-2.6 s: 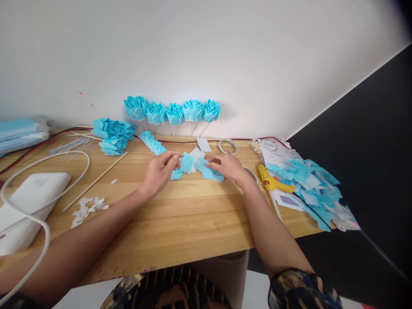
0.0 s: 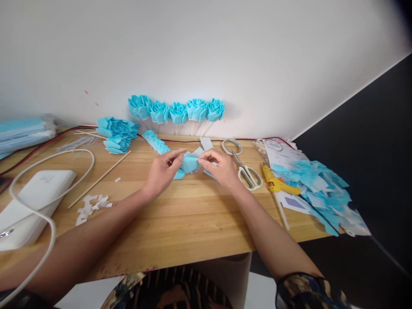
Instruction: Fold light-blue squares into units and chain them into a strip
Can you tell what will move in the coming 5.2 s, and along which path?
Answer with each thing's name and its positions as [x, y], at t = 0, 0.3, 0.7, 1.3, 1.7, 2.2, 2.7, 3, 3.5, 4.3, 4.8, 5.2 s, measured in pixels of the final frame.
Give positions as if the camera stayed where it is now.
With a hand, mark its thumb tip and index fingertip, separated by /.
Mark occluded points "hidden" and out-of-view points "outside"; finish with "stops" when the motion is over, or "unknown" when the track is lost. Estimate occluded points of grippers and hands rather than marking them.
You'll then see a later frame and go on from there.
light-blue square with white back: hidden hidden hidden [217, 169] [215, 172] [209, 153] [206, 152] [199, 160] [196, 165] [209, 142] [205, 141] [205, 141]
light-blue square with white back: hidden hidden hidden hidden hidden hidden hidden hidden hidden [213, 166] [210, 166] [201, 159]
left hand: [183, 156]/[188, 151] [191, 164]/[192, 161] [189, 160]/[185, 173] [186, 157]/[178, 168] [193, 153]/[185, 160] [212, 159]/[211, 144] [203, 156]/[202, 145] [197, 160]/[199, 159] [186, 165]/[194, 169] [188, 161]/[186, 167] [188, 160]/[186, 170] [196, 167]/[191, 149]
right hand: [199, 160]/[200, 162] [197, 164]/[198, 166] [201, 161]/[197, 161] [223, 158]/[222, 162] [219, 167]/[219, 168] [215, 159]/[210, 148] [209, 156]/[208, 156] [205, 158]/[203, 159] [202, 158]/[199, 165] [219, 147]/[216, 143] [213, 170]/[214, 171] [208, 160]/[211, 157]

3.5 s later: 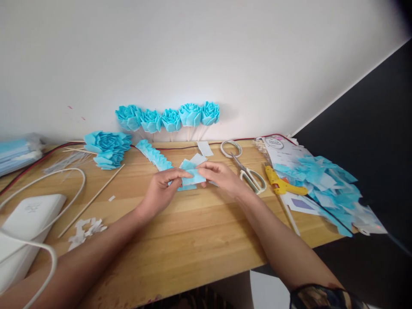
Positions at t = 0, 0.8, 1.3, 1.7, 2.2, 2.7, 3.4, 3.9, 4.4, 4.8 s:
light-blue square with white back: [193, 177] [206, 148] [202, 147] stops
light-blue square with white back: hidden [212, 175] [209, 176] [196, 175] [193, 175] [198, 172] [186, 182] [187, 179] [190, 175] [189, 179]
light-blue square with white back: hidden hidden hidden hidden hidden hidden [203, 182] [218, 187] [216, 190] [216, 190]
left hand: [182, 178]/[192, 180] [184, 173]/[183, 179] [184, 172]/[183, 183] [193, 179]/[187, 159] [187, 173]/[185, 160] [191, 178]/[191, 172] [189, 181]/[188, 162] [187, 178]/[187, 160] [182, 174]/[184, 158] [192, 178]/[189, 171]
right hand: [200, 169]/[197, 176] [217, 153]/[213, 149] [213, 177]/[213, 178] [206, 170]/[208, 166] [205, 169]/[201, 159] [206, 170]/[201, 164] [206, 175]/[200, 169] [214, 177]/[210, 183] [198, 174]/[201, 177] [197, 177]/[205, 181]

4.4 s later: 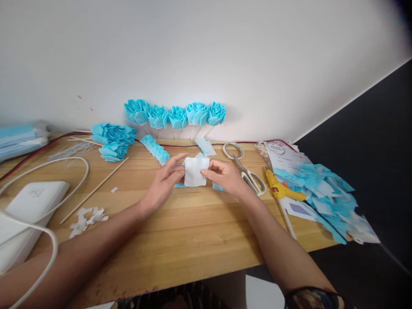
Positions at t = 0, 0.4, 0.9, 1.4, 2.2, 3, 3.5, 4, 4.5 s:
light-blue square with white back: [196, 171] [194, 175] [198, 173] [194, 178] [197, 179] [196, 174] [216, 164] [219, 160] [218, 161]
left hand: [187, 170]/[188, 155] [196, 175]/[193, 168] [190, 167]/[193, 161] [184, 175]/[190, 178] [193, 174]/[190, 183] [190, 171]/[188, 181] stops
right hand: [201, 172]/[204, 175] [201, 175]/[208, 179] [204, 171]/[210, 176] [209, 168]/[201, 168] [201, 175]/[203, 178] [204, 174]/[196, 165] [224, 164]/[222, 152] [228, 158]/[223, 160] [226, 157]/[221, 143]

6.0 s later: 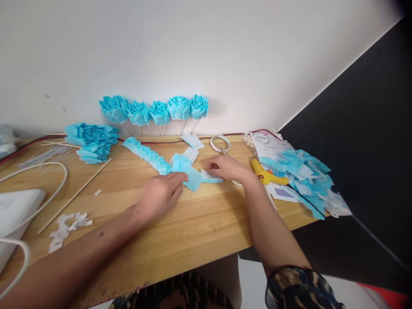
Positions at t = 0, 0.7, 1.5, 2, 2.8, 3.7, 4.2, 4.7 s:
chained strip of folded blue units: [149, 155] [149, 155] [140, 150] [142, 150] [143, 153] [141, 152] [146, 156] [148, 155]
light-blue square with white back: [211, 177] [180, 171] [186, 176] [217, 201] stops
left hand: [180, 183]/[188, 181] [183, 171]/[175, 151] [153, 167]/[168, 169] [162, 169]/[169, 174] [168, 171]/[173, 178] [163, 167]/[172, 167] [173, 181]/[179, 188] [168, 177]/[173, 183]
right hand: [212, 171]/[210, 173] [188, 167]/[183, 156] [186, 170]/[174, 162] [196, 165]/[188, 172] [185, 180]/[181, 179] [199, 155]/[192, 151] [201, 166]/[188, 171] [200, 176]/[198, 188]

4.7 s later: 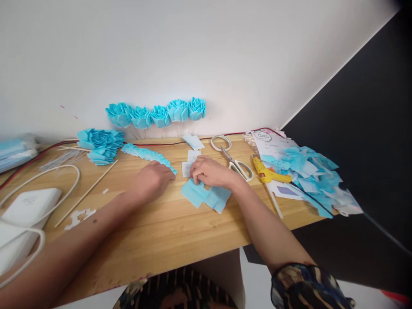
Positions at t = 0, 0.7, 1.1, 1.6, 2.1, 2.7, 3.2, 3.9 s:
light-blue square with white back: [193, 142] [193, 142] [193, 142] [193, 142] [193, 142] [191, 141] [197, 139] [174, 183]
left hand: [169, 176]/[174, 182] [174, 162]/[175, 158] [176, 187]/[176, 193] [181, 203]/[185, 206] [181, 202]/[186, 205] [183, 201]/[186, 205] [181, 199]/[185, 205] [170, 180]/[169, 186]
right hand: [200, 175]/[198, 186] [208, 150]/[199, 143] [204, 152]/[197, 146] [167, 164]/[167, 145] [175, 157]/[166, 143] [194, 140]/[192, 136] [200, 144]/[197, 143] [175, 186]/[171, 179]

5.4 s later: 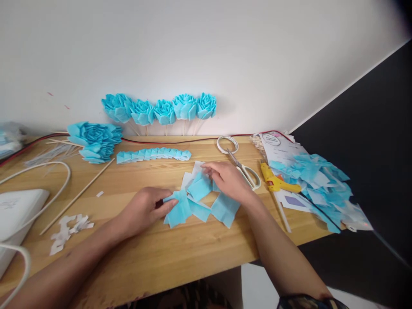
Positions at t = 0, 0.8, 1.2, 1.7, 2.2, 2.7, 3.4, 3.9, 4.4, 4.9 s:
light-blue square with white back: [179, 207] [177, 200] [181, 197] [182, 199] [184, 194] [193, 187] [199, 188] [199, 188] hidden hidden
light-blue square with white back: [226, 209] [226, 209] [226, 209] [226, 209] [226, 209] [226, 209] [224, 217] [232, 198] [186, 192] [176, 185]
left hand: [176, 200]/[163, 212] [173, 194]/[175, 198] [172, 191]/[175, 195] [167, 182]/[172, 185] [85, 210]/[102, 190] [102, 231]/[120, 212] [195, 229]/[202, 227] [196, 206]/[203, 198] [187, 192]/[190, 188] [178, 183]/[178, 187]
right hand: [214, 172]/[200, 167] [184, 208]/[176, 174] [187, 193]/[177, 177] [188, 190]/[180, 177] [189, 187]/[180, 177] [194, 182]/[184, 181] [230, 232]/[223, 227] [240, 189]/[239, 193] [192, 183]/[190, 187] [201, 194]/[191, 176]

